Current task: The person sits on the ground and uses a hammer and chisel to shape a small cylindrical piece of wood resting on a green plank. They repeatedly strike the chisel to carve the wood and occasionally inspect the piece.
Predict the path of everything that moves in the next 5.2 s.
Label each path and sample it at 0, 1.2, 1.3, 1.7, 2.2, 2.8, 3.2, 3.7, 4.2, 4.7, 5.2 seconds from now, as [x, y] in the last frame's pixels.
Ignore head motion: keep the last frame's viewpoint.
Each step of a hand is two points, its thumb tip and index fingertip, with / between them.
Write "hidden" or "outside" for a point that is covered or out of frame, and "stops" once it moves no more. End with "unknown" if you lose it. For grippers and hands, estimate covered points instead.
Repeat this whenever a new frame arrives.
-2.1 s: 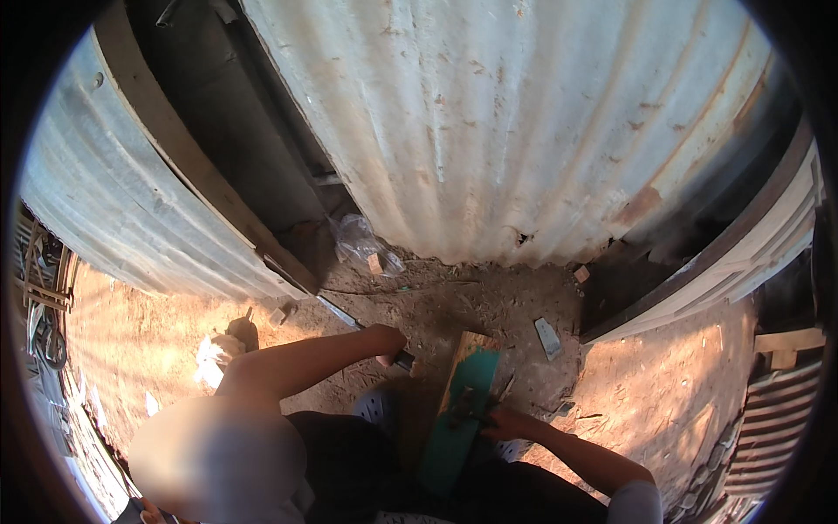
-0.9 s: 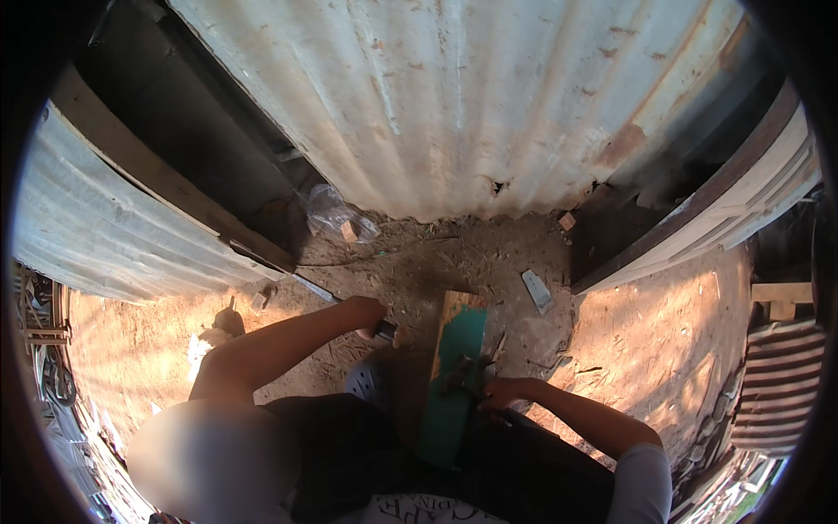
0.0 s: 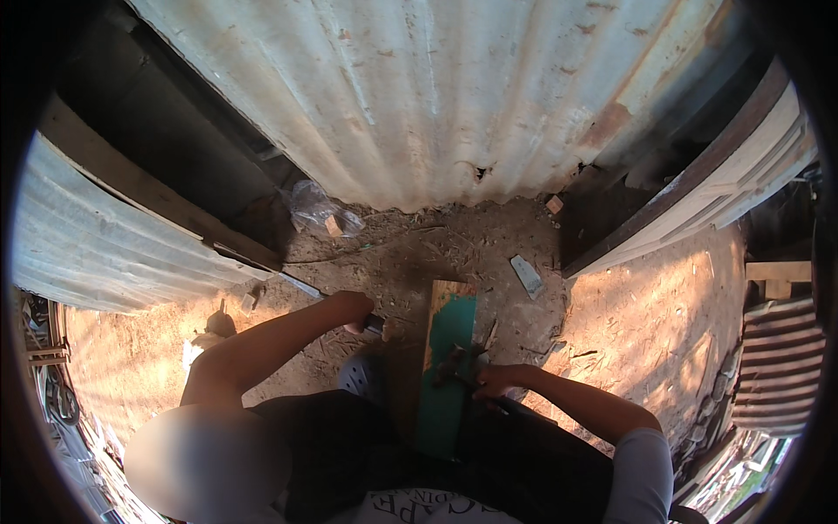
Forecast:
wood-handled chisel: [333, 303] [332, 303] [332, 303] [333, 303] [332, 302] [332, 302] [334, 301] [333, 304] [397, 286] [466, 264] [464, 272]
left hand: [355, 328]/[356, 322] [356, 328]/[355, 322] [355, 329]/[355, 322] [353, 331]/[354, 324] [353, 331]/[354, 322] [354, 330]/[355, 323] [355, 329]/[355, 322] [354, 330]/[354, 324] [402, 302]/[406, 288] [485, 284]/[478, 278] [485, 296]/[472, 285]

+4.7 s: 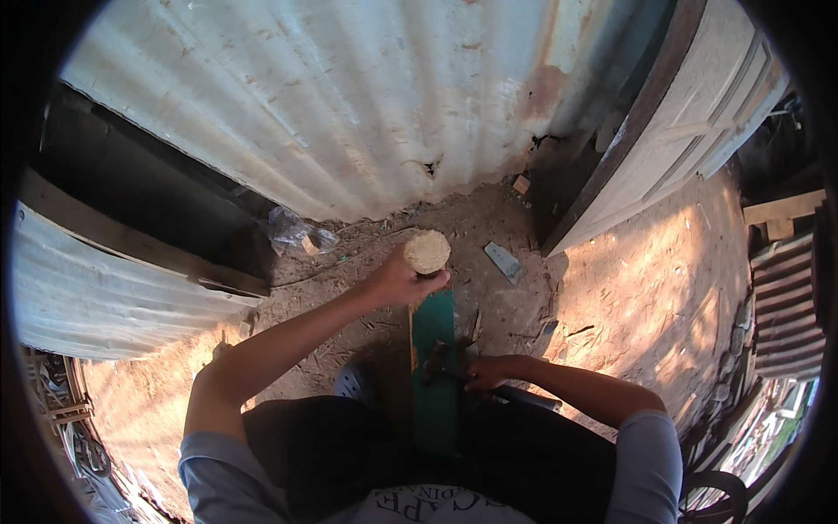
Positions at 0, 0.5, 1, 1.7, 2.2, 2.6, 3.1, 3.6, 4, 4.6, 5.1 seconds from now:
wood-handled chisel: [424, 259] [424, 268] [435, 287] [427, 279] [429, 282] [432, 293] [433, 289] [431, 286] [426, 292] [429, 277] [422, 273]
left hand: [447, 276]/[439, 271] [448, 288]/[434, 279] [454, 311]/[444, 297] [445, 302]/[434, 294] [447, 305]/[435, 296] [446, 314]/[437, 300] [440, 304]/[430, 296] [432, 305]/[431, 294] [425, 316]/[436, 301] [435, 302]/[423, 275] [425, 300]/[419, 270]

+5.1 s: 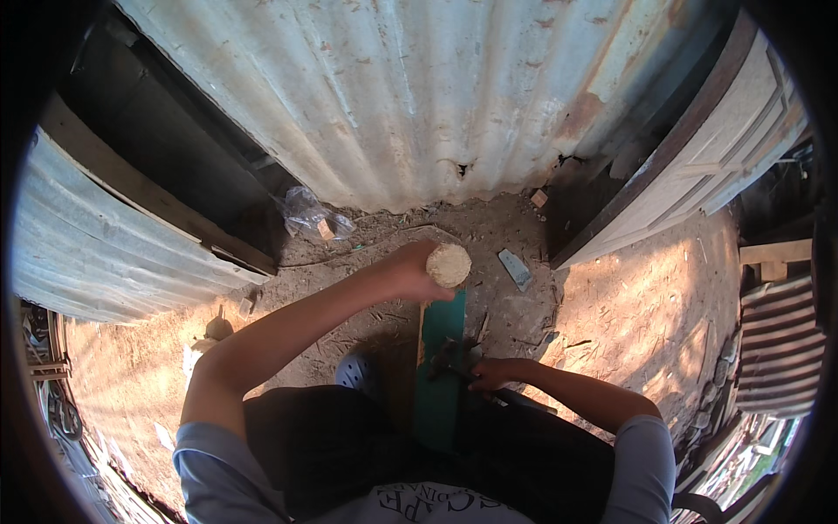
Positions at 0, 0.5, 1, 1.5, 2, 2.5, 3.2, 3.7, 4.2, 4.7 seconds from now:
wood-handled chisel: [446, 269] [460, 278] [464, 279] [454, 274] [451, 260] [459, 264] [461, 263] [467, 273] [469, 275] [464, 263]
ball-peen hammer: [478, 381] [479, 380] [486, 371] [519, 361] [564, 281] [568, 263] [516, 299] [550, 278] [564, 272] [565, 276]
left hand: [448, 295]/[443, 266] [460, 301]/[455, 275] [460, 303]/[458, 275] [458, 300]/[454, 265] [461, 284]/[453, 264] [466, 286]/[462, 263] [470, 288]/[471, 278] [466, 296]/[471, 275] [463, 296]/[468, 281] [458, 293]/[463, 282]
right hand: [469, 387]/[479, 384] [466, 388]/[477, 389] [483, 382]/[489, 381] [520, 375]/[526, 366] [552, 292]/[558, 289] [557, 280]/[561, 265] [522, 311]/[529, 281] [542, 289]/[551, 282] [548, 288]/[557, 279] [550, 282]/[558, 275]

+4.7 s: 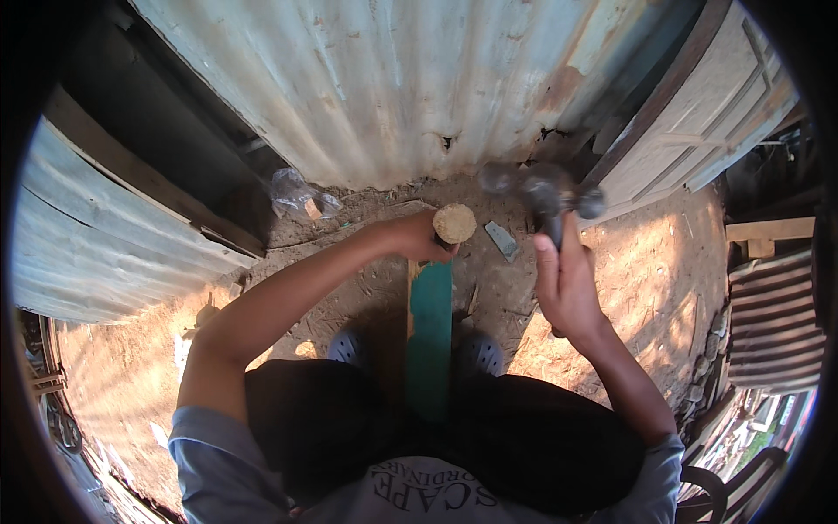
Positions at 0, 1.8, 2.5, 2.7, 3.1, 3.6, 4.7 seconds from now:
wood-handled chisel: [450, 231] [491, 236] [493, 294] [494, 294] [499, 288] [492, 286] [493, 292]
ball-peen hammer: [551, 229] [593, 259] [590, 298] [591, 299] [597, 316] stops
left hand: [446, 260]/[450, 249] [506, 264]/[498, 245] [510, 312]/[513, 297] [511, 312]/[513, 297] [516, 305]/[515, 286] [510, 302]/[511, 285] [510, 308]/[510, 294]
right hand: [538, 234]/[545, 230] [592, 265]/[578, 276] [595, 285]/[582, 296] [595, 286]/[583, 297] [601, 300]/[593, 310] [595, 300]/[585, 311] [603, 303]/[592, 311]

